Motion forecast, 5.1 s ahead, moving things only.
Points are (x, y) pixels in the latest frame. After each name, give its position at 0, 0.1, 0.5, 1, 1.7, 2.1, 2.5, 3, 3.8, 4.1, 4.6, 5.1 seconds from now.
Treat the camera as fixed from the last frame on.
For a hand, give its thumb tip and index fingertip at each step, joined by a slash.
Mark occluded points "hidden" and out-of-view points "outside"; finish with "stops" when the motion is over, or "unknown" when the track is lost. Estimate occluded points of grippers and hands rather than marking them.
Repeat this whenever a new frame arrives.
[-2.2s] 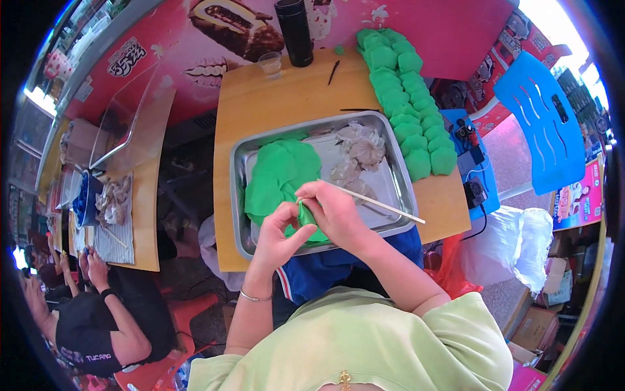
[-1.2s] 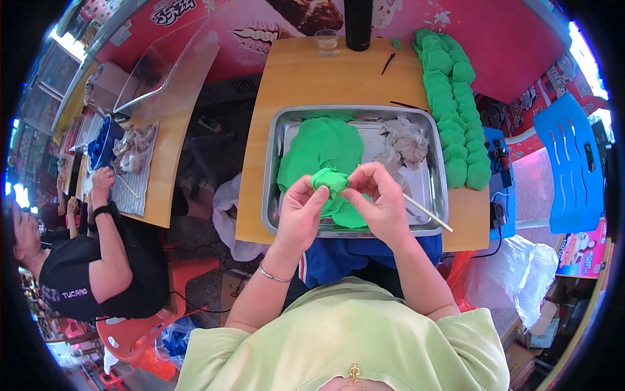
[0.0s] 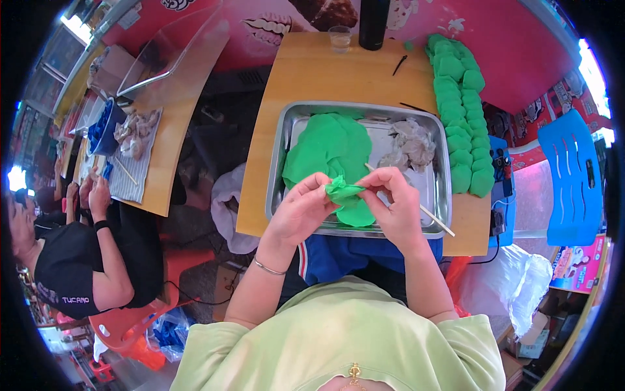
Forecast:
green fabric pouch: (343, 191) (346, 189) (349, 193) (348, 205) (353, 206) (350, 205) (349, 205) (347, 206) (353, 204) (349, 192) (355, 197) (356, 194)
left hand: (328, 187)/(333, 183) (336, 192)/(338, 182) (344, 189)/(346, 174) (334, 192)/(339, 192) (344, 194)/(349, 194) (348, 201)/(348, 197) (349, 205)/(350, 196) (349, 212)/(350, 208) (341, 201)/(349, 192) (341, 196)/(348, 183) (352, 206)/(350, 198) (347, 201)/(347, 195)
right hand: (365, 190)/(370, 178) (367, 190)/(370, 180) (364, 200)/(363, 192) (373, 204)/(372, 197) (374, 205)/(377, 199) (371, 212)/(373, 200) (364, 204)/(368, 202) (360, 196)/(364, 195) (361, 191)/(363, 189) (371, 191)/(370, 187) (377, 178)/(380, 177) (376, 166)/(373, 174)

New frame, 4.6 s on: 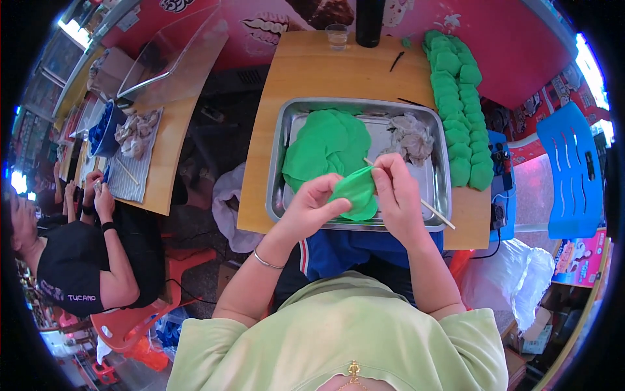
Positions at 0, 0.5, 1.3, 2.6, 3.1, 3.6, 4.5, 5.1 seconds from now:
green fabric pouch: (354, 190) (355, 187) (348, 183) (346, 186) (347, 192) (350, 189) (325, 187) (318, 193)
wooden chopstick: (410, 194) (410, 194) (410, 194) (410, 194) (410, 194) (410, 194) (399, 184) (384, 210)
left hand: (352, 199)/(349, 191) (346, 194)/(346, 188) (329, 186)/(343, 169) (341, 183)/(335, 183) (343, 196)/(338, 183) (344, 200)/(340, 172) (312, 174)/(317, 170) (306, 181)/(308, 173)
right hand: (376, 170)/(378, 170) (374, 158)/(372, 166) (365, 188)/(374, 168) (361, 175)/(362, 173) (361, 172)/(364, 175) (362, 198)/(359, 164) (414, 191)/(419, 180) (414, 215)/(411, 211)

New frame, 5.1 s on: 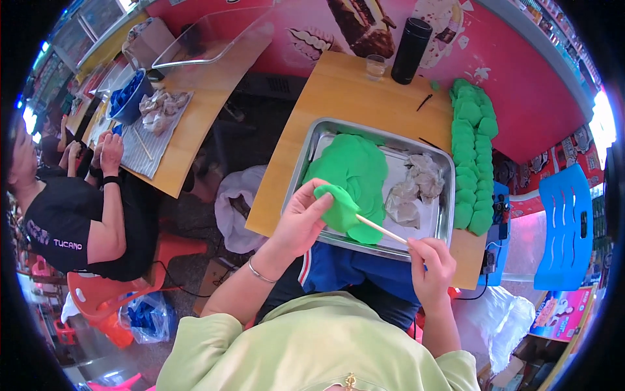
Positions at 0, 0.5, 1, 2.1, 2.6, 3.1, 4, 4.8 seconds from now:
green fabric pouch: (339, 208) (351, 226) (351, 226) (347, 214) (340, 204) (345, 207) (350, 214) (359, 215)
wooden chopstick: (393, 236) (372, 239) (374, 239) (374, 227) (374, 218) (373, 220) (374, 229) (372, 237)
left hand: (330, 195)/(333, 188) (347, 224)/(355, 214) (339, 221)/(355, 211) (333, 201)/(342, 187) (333, 200)/(341, 191) (341, 204)/(346, 196) (352, 206)/(366, 185) (345, 200)/(358, 185)
right hand: (417, 244)/(416, 240) (382, 249)/(384, 240) (382, 248)/(384, 240) (387, 233)/(387, 228) (389, 234)/(390, 226) (382, 241)/(385, 232) (390, 234)/(388, 230) (378, 244)/(375, 236)

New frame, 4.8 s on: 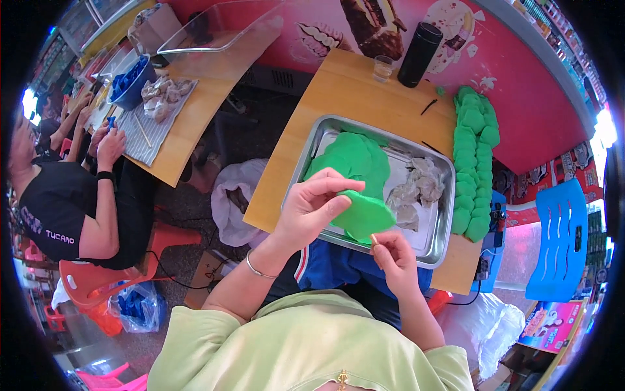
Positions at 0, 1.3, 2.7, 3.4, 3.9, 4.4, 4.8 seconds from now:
green fabric pouch: (363, 215) (365, 219) (359, 217) (358, 218) (349, 215) (346, 211) (339, 190)
wooden chopstick: (373, 238) (378, 241) (380, 235) (377, 233) (371, 231) (370, 233) (397, 225)
left hand: (350, 199)/(364, 185) (354, 210)/(364, 201) (356, 207)/(365, 199) (347, 201)/(362, 195) (335, 202)/(356, 196) (325, 193)/(350, 189) (327, 170)/(340, 167)
right hand: (378, 245)/(375, 236) (383, 249)/(381, 241) (383, 245)/(382, 236) (384, 245)/(383, 236) (381, 247)/(379, 238) (379, 250)/(377, 240) (411, 247)/(411, 241)

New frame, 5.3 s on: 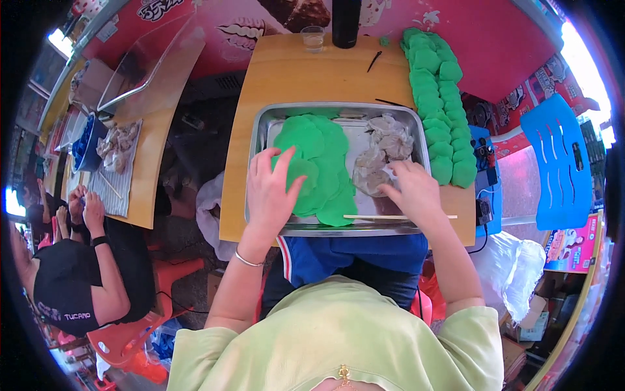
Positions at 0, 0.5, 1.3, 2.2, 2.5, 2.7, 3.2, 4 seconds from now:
green fabric pouch: (305, 176) (305, 176) (305, 176) (305, 176) (305, 176) (305, 176) (305, 176) (290, 173)
small clear bag of beige filling: (372, 173) (383, 189) (364, 199) (349, 195) (367, 193) (371, 188) (346, 201) (362, 190)
left hand: (300, 173)/(293, 149) (373, 197)/(371, 175) (359, 181)/(361, 174) (354, 185)/(347, 176) (351, 193)/(351, 173) (355, 202)/(356, 184) (352, 207)/(350, 188) (305, 190)/(297, 179)
right hand: (391, 180)/(396, 169) (381, 164)/(385, 161) (375, 186)/(376, 174) (349, 208)/(350, 186) (367, 190)/(365, 170) (374, 192)/(374, 166) (335, 227)/(350, 159) (369, 175)/(358, 174)

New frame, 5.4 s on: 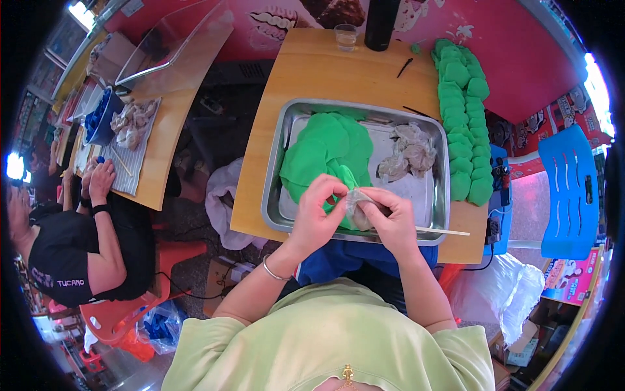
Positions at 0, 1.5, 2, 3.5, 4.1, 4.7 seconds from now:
green fabric pouch: (345, 180) (354, 184) (364, 186) (362, 184) (354, 177) (357, 180)
small clear bag of beige filling: (362, 208) (369, 209) (376, 209) (364, 210) (365, 203) (374, 201)
right hand: (366, 203)/(360, 189) (366, 201)/(369, 191) (369, 201)/(374, 193) (368, 195)/(374, 175) (363, 207)/(371, 174) (367, 200)/(373, 185)

